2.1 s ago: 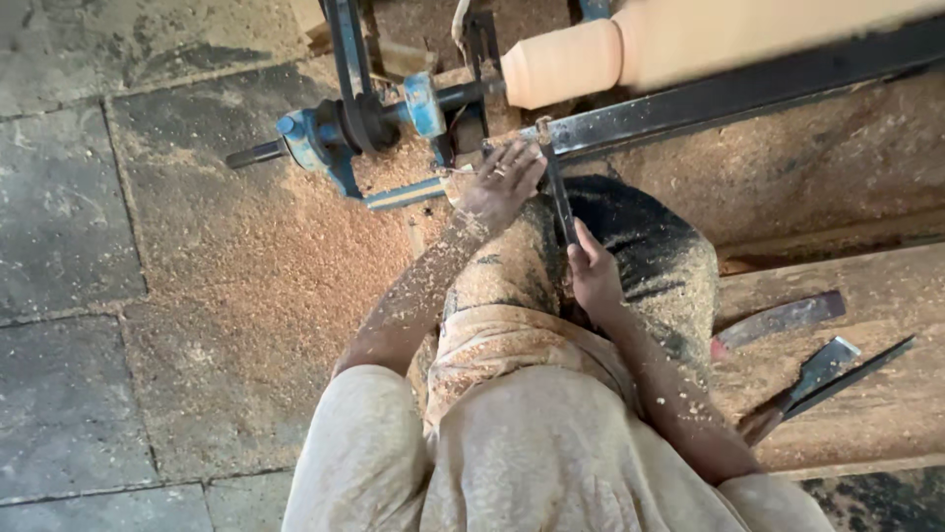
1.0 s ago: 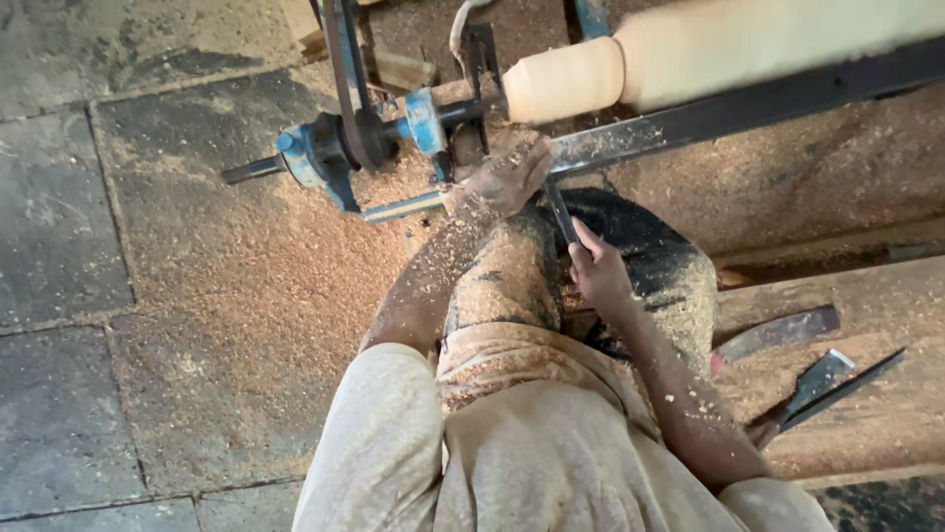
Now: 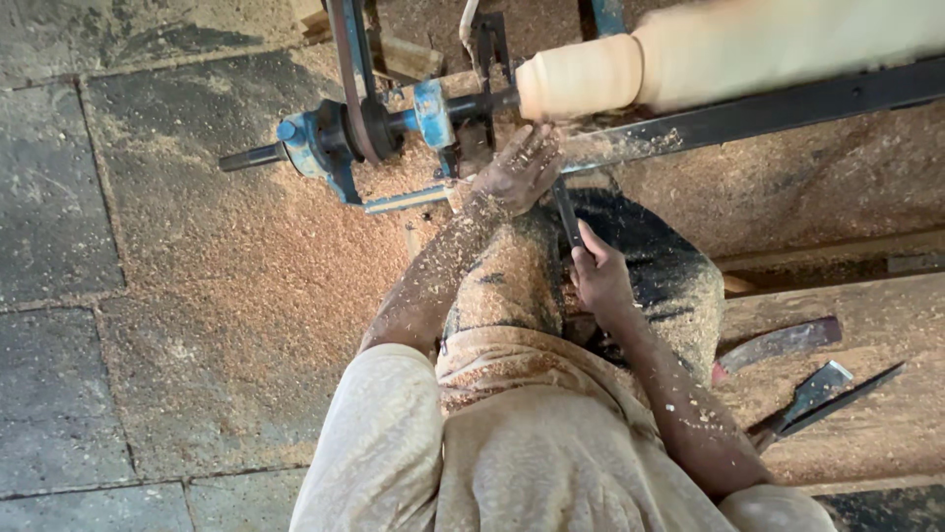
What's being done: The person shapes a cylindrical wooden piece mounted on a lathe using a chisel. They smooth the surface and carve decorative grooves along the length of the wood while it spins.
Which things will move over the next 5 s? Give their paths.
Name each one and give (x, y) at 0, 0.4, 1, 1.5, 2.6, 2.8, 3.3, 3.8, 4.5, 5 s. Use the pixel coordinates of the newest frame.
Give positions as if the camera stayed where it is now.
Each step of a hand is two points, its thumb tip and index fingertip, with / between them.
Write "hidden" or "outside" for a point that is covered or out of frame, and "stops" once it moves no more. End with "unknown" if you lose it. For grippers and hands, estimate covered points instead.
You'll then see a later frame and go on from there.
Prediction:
left hand: (534, 187)/(562, 155) (540, 174)/(565, 150) (538, 179)/(556, 137) (466, 238)/(475, 207) (552, 196)/(571, 175) (557, 191)/(571, 170) (561, 183)/(568, 161) (553, 181)/(569, 152) (556, 184)/(572, 160) (547, 187)/(569, 156)
right hand: (574, 249)/(574, 223) (580, 246)/(581, 217) (592, 234)/(588, 203) (559, 247)/(562, 220) (578, 279)/(567, 279) (585, 280)/(584, 248) (582, 273)/(585, 237) (570, 264)/(578, 233) (575, 270)/(580, 237) (575, 263)/(581, 230)

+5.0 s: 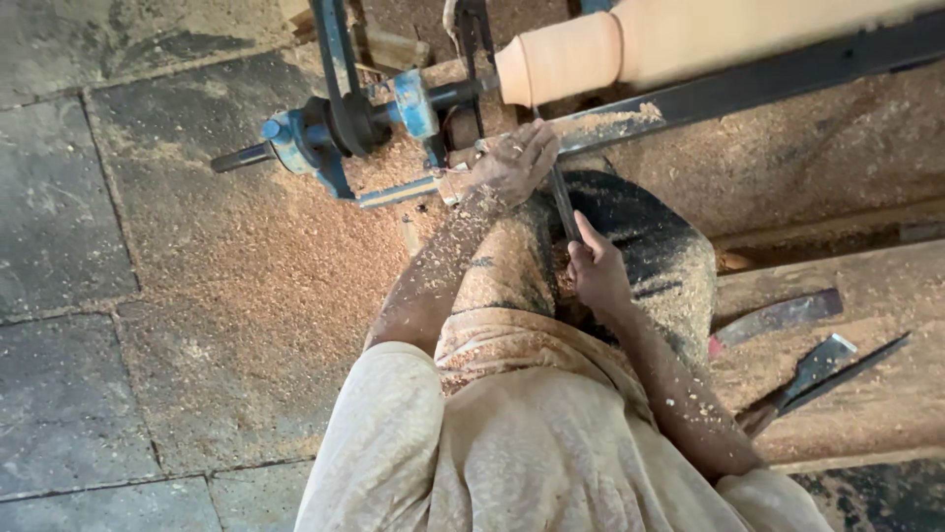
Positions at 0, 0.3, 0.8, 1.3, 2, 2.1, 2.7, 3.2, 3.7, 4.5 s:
long dark steel turning chisel: (563, 202) (563, 203) (576, 200) (579, 196) (575, 198) (574, 198) (607, 194) (579, 196) (596, 196) (579, 195)
left hand: (537, 170)/(556, 138) (537, 172)/(550, 141) (553, 165)/(576, 132) (543, 165)/(567, 137) (547, 153)/(570, 129) (546, 155)/(569, 128) (566, 144)/(592, 117) (559, 152)/(579, 121) (560, 161)/(585, 128) (564, 148)/(584, 123)
right hand: (567, 245)/(572, 211) (573, 245)/(578, 212) (582, 246)/(589, 213) (590, 243)/(594, 208) (585, 241)/(586, 211) (583, 239)/(585, 210) (622, 233)/(621, 198) (584, 238)/(586, 210) (608, 239)/(614, 206) (580, 242)/(590, 211)

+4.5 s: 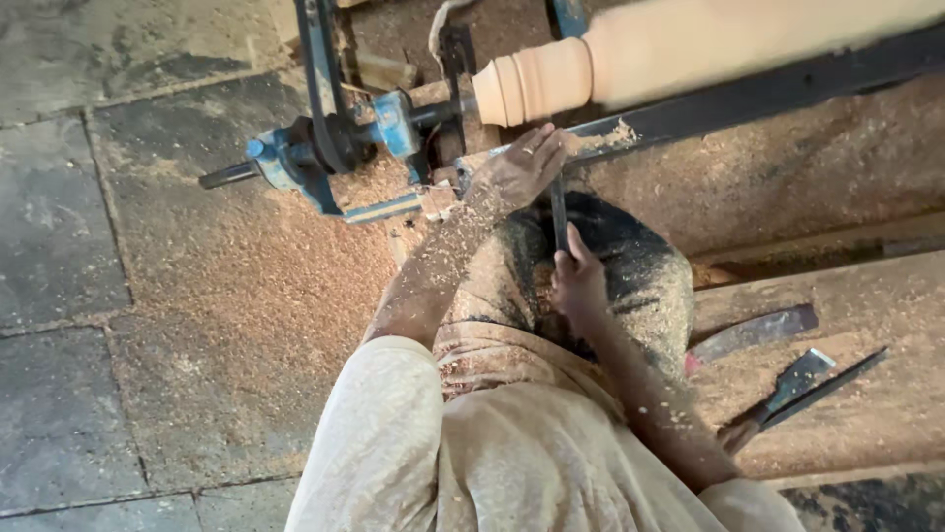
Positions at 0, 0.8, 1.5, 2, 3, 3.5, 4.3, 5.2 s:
long dark steel turning chisel: (558, 211) (574, 209) (568, 213) (584, 210) (528, 247) (581, 192) (579, 216) (580, 207)
left hand: (544, 166)/(562, 142) (534, 170)/(554, 141) (543, 171)/(559, 145) (537, 178)/(551, 150) (545, 274)/(551, 226) (585, 211)/(586, 236) (553, 179)/(576, 151) (552, 166)/(567, 145)
right hand: (558, 257)/(570, 227) (586, 247)/(584, 218) (574, 255)/(577, 224) (599, 244)/(596, 212) (546, 267)/(544, 236) (588, 262)/(574, 270) (588, 255)/(590, 226) (591, 244)/(590, 214)

